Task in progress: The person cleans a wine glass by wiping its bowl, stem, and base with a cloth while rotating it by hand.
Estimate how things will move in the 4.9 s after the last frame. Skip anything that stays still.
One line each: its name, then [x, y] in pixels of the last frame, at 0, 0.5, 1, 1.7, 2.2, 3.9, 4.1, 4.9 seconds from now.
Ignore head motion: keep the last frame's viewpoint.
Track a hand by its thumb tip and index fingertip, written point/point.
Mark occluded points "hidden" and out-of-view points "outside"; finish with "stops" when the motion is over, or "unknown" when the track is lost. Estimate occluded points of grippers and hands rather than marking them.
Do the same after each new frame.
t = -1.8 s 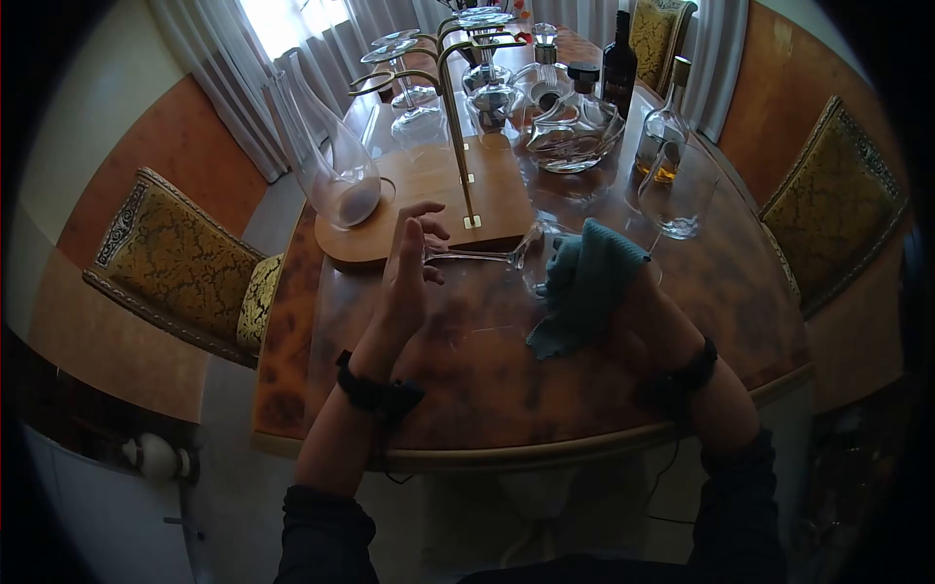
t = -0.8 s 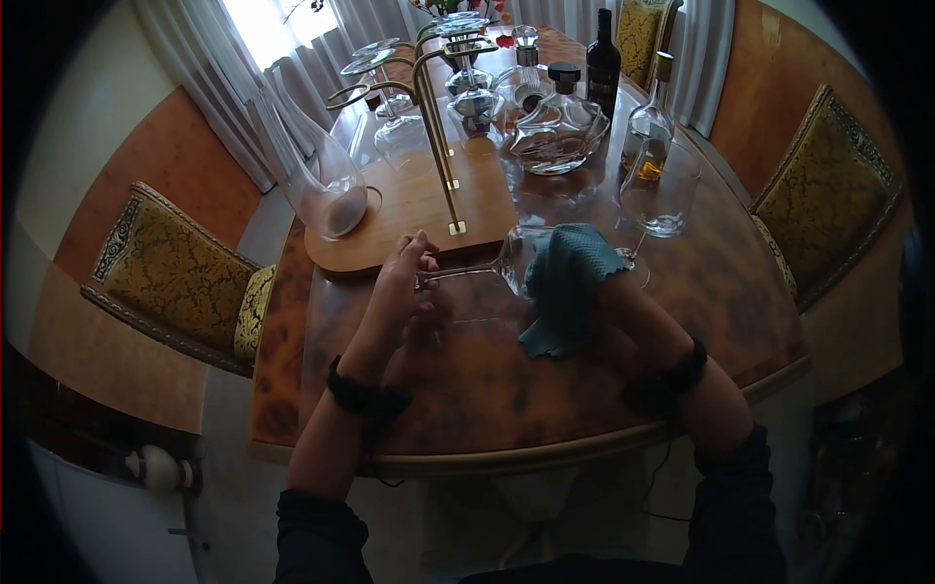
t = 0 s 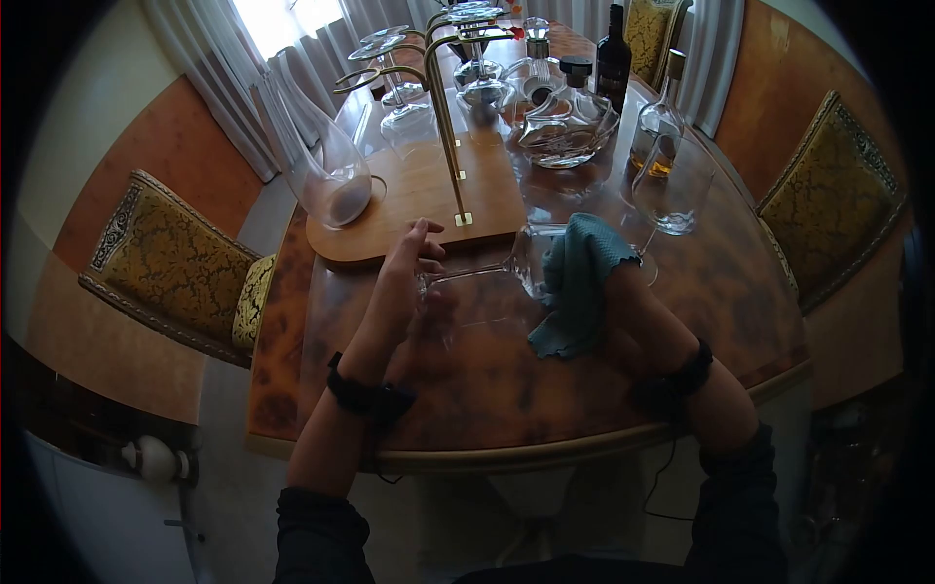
left hand: [422, 225]/[441, 233] [448, 238]/[450, 238] [420, 227]/[430, 244] [416, 227]/[428, 220] [411, 222]/[439, 230] [425, 225]/[433, 236] stops
right hand: [583, 221]/[562, 252] [587, 221]/[558, 250] [585, 224]/[552, 256] [582, 239]/[544, 266] [584, 236]/[543, 263] [606, 252]/[561, 278] unknown

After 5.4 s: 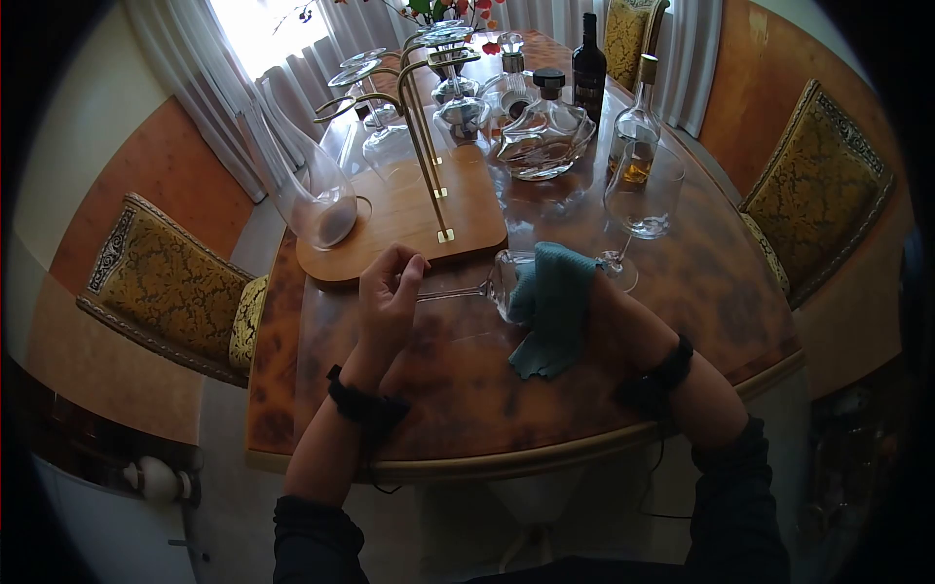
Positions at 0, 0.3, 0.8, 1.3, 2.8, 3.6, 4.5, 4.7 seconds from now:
clear stemmed wine glass: [500, 288] [494, 279] [505, 272] [503, 274] [503, 278] [507, 273] [507, 256] [509, 254]
left hand: [416, 259]/[425, 272] [401, 245]/[418, 257] [440, 260]/[427, 251] [433, 261]/[428, 255] [394, 246]/[406, 274] [417, 258]/[417, 258] [372, 231]/[422, 239] [388, 236]/[457, 252]
right hand: [563, 248]/[531, 278] [547, 251]/[525, 281] [557, 235]/[531, 269] [558, 233]/[535, 264] [559, 236]/[537, 259] [561, 233]/[543, 257] [567, 232]/[546, 256] [573, 225]/[548, 247]

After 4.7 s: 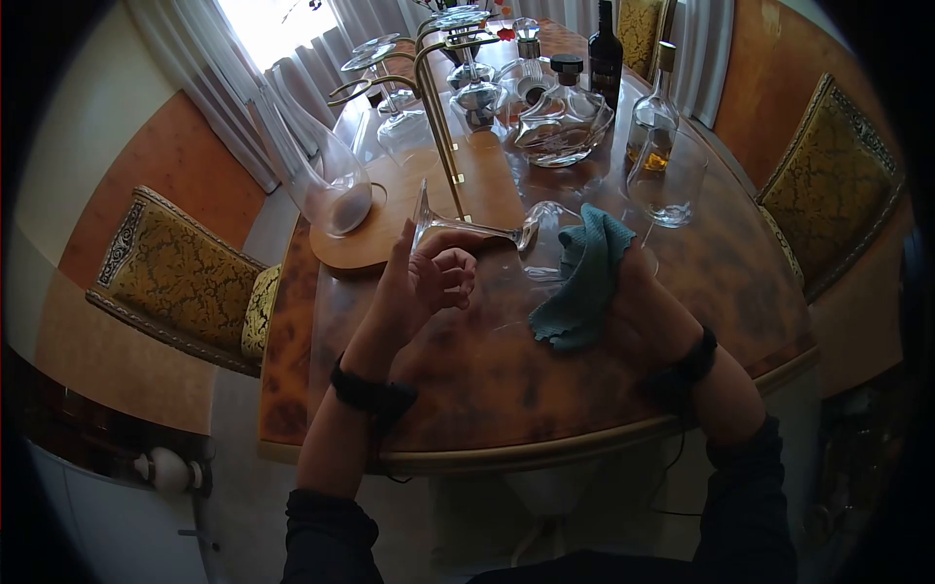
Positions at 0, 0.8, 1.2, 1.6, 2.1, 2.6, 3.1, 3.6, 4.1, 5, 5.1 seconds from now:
clear stemmed wine glass: [530, 239] [474, 279] [463, 313] [470, 350] [520, 298] [550, 269] [547, 265] [529, 260] [553, 284] [453, 261] [457, 281]
teal cleaning cloth: [583, 276] [577, 308] [563, 268] [517, 345] [534, 302] [566, 273] [571, 256] [553, 278] [573, 268] [603, 265] [589, 271]
left hand: [406, 220]/[477, 238] [361, 219]/[371, 256] [357, 213]/[398, 265] [399, 235]/[462, 286] [459, 250]/[501, 269] [505, 278]/[498, 278] [540, 335]/[521, 263] [514, 300]/[513, 266] [543, 348]/[528, 255] [407, 304]/[423, 233] [408, 312]/[427, 242]
right hand: [595, 212]/[570, 234] [574, 263]/[549, 274] [520, 297]/[501, 267] [505, 385]/[475, 366] [515, 298]/[497, 296] [570, 292]/[557, 267] [570, 273]/[556, 245] [523, 290]/[498, 269] [561, 271]/[537, 281] [611, 215]/[547, 223] [591, 217]/[540, 236]

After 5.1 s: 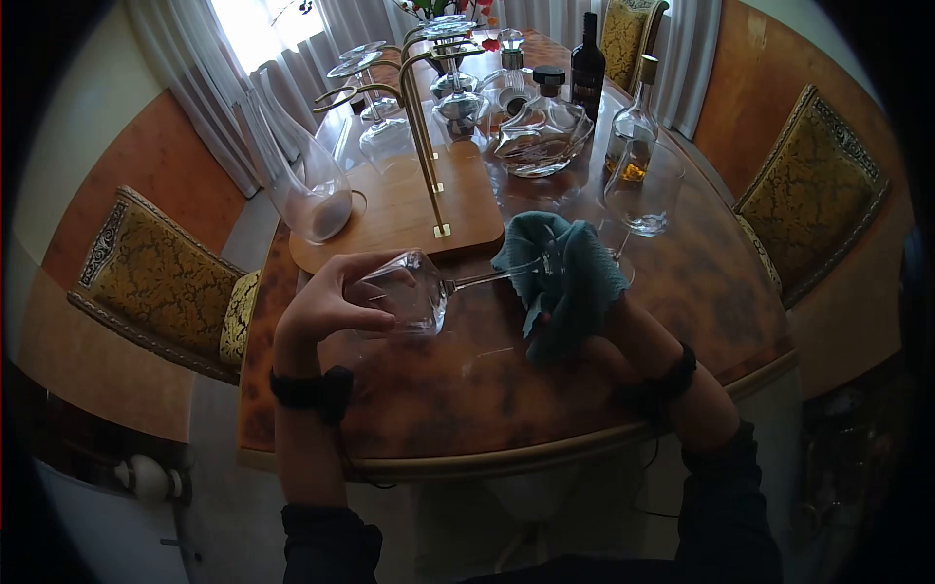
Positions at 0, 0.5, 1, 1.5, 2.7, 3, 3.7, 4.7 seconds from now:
clear stemmed wine glass: [435, 289] [459, 276] [449, 284] [374, 233] [356, 230] [362, 231] [367, 235] [388, 255]
teal cleaning cloth: [565, 280] [555, 286] [560, 284] [540, 267] [540, 257] [533, 277] [534, 273] [547, 281]
left hand: [387, 320]/[407, 250] [417, 254]/[415, 222] [393, 239]/[412, 248] [302, 221]/[323, 213] [294, 222]/[316, 213] [295, 222]/[312, 213] [296, 222]/[317, 214] [319, 223]/[345, 216]
right hand: [569, 227]/[517, 245] [555, 234]/[516, 257] [531, 244]/[500, 273] [518, 311]/[507, 287] [527, 272]/[501, 235] [509, 282]/[494, 256] [503, 271]/[508, 208] [512, 292]/[499, 255]

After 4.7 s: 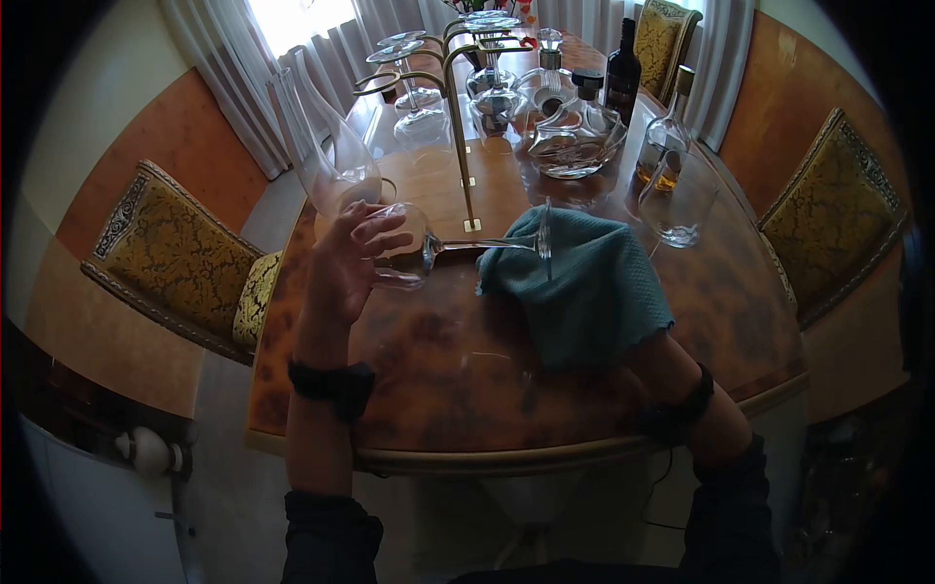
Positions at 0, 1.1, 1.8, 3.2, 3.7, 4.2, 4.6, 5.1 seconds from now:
clear stemmed wine glass: [424, 245] [479, 285] [499, 251] [478, 328] [462, 276] [462, 270] [439, 252] [454, 269]
teal cleaning cloth: [583, 283] [558, 310] [562, 307] [558, 333] [550, 325] stops
left hand: [353, 207]/[379, 203] [442, 266]/[450, 245] [396, 255]/[402, 175] [380, 393]/[486, 248] [376, 291]/[446, 207] [391, 276]/[438, 194] [360, 225]/[412, 203] [364, 278]/[420, 198]
right hand: [548, 292]/[537, 253] [571, 251]/[530, 273] [570, 254]/[533, 280] [527, 329]/[527, 309] [527, 304]/[530, 291] [528, 305]/[527, 294] [531, 300]/[532, 290] [537, 301]/[534, 287]

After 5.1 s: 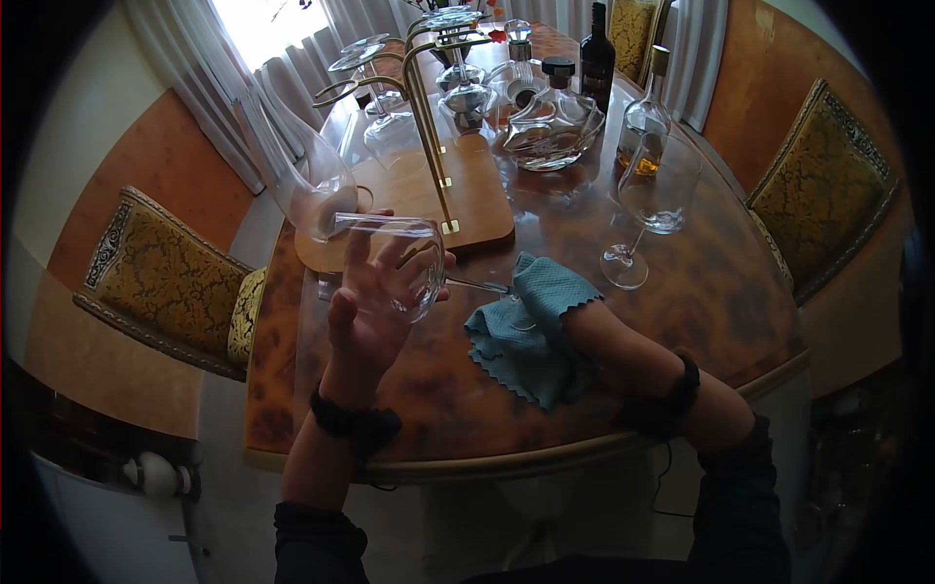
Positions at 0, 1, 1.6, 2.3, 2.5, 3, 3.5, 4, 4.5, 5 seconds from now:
left hand: [329, 297]/[385, 207] [351, 295]/[398, 208] [361, 300]/[403, 210] [352, 301]/[398, 209] [354, 306]/[400, 211] [358, 311]/[400, 209] [359, 314]/[402, 210] [355, 314]/[400, 210] [349, 313]/[394, 208] [335, 308]/[385, 208]
right hand: [520, 300]/[516, 285] [522, 319]/[518, 299] [532, 318]/[528, 303] [521, 314]/[518, 308] [519, 311]/[516, 304] [524, 302]/[518, 296] [504, 294]/[501, 283] [511, 301]/[519, 293] [505, 296]/[514, 293] [533, 306]/[541, 309]

